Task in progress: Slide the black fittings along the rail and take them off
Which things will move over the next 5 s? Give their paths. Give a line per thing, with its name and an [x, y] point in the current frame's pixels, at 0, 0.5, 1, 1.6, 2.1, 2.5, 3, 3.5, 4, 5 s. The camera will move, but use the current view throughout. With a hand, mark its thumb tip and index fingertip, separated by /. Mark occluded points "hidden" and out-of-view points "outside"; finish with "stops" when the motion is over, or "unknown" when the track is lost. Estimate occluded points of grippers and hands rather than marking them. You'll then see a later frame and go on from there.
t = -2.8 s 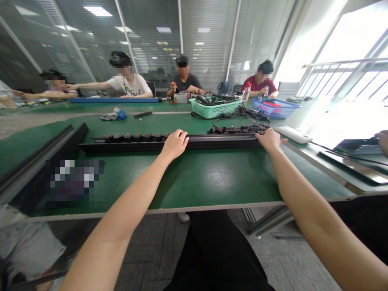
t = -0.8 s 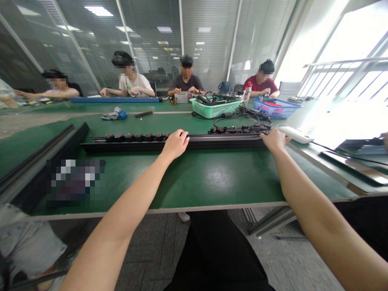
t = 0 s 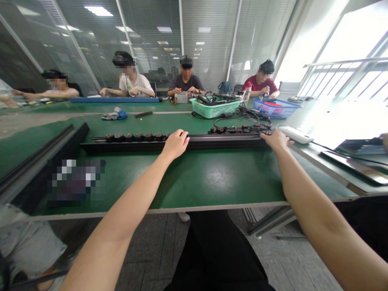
right hand: [260, 136]/[270, 136] [261, 135]/[271, 136] [261, 135]/[270, 136] [263, 135]/[270, 136] [264, 135]/[272, 135] [264, 134]/[272, 134] [263, 134]/[270, 135] [264, 134]/[272, 133] [266, 136]/[272, 135] [273, 136]/[275, 135]

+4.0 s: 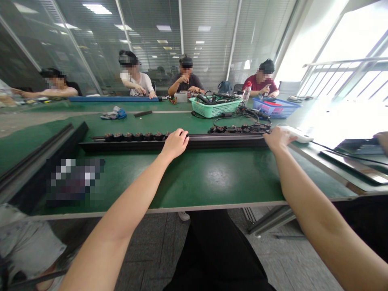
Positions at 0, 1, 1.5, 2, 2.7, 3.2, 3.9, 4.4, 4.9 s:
small black fitting: [270, 132] [274, 132] hidden hidden [231, 122] [223, 123] hidden hidden hidden
left hand: [188, 138]/[189, 134] [188, 138]/[189, 134] [187, 138]/[188, 134] [187, 138]/[188, 135] [187, 138]/[188, 135] [185, 135]/[187, 132] [170, 131]/[172, 133] stops

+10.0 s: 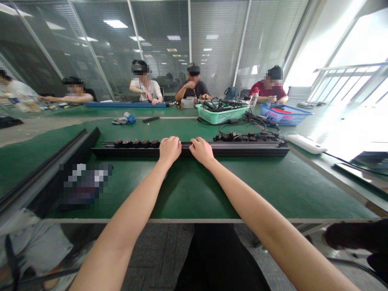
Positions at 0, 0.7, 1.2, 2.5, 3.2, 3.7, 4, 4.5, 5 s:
small black fitting: [193, 144] [197, 141] [197, 141] [198, 141] [200, 141] stops

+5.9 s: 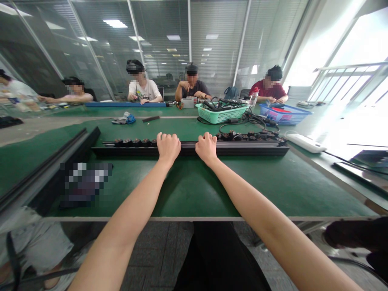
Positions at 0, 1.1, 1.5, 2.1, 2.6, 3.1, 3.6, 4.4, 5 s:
left hand: [177, 139]/[177, 141] [182, 140]/[180, 141] [182, 139]/[180, 141] [182, 141]/[181, 141] [182, 142]/[182, 141] stops
right hand: [200, 142]/[199, 143] [200, 142]/[199, 143] [201, 142]/[200, 142] [201, 142]/[201, 142] [202, 141]/[202, 141] [203, 141]/[202, 141] [203, 140]/[203, 141] [205, 140]/[203, 137] [206, 140]/[205, 136]

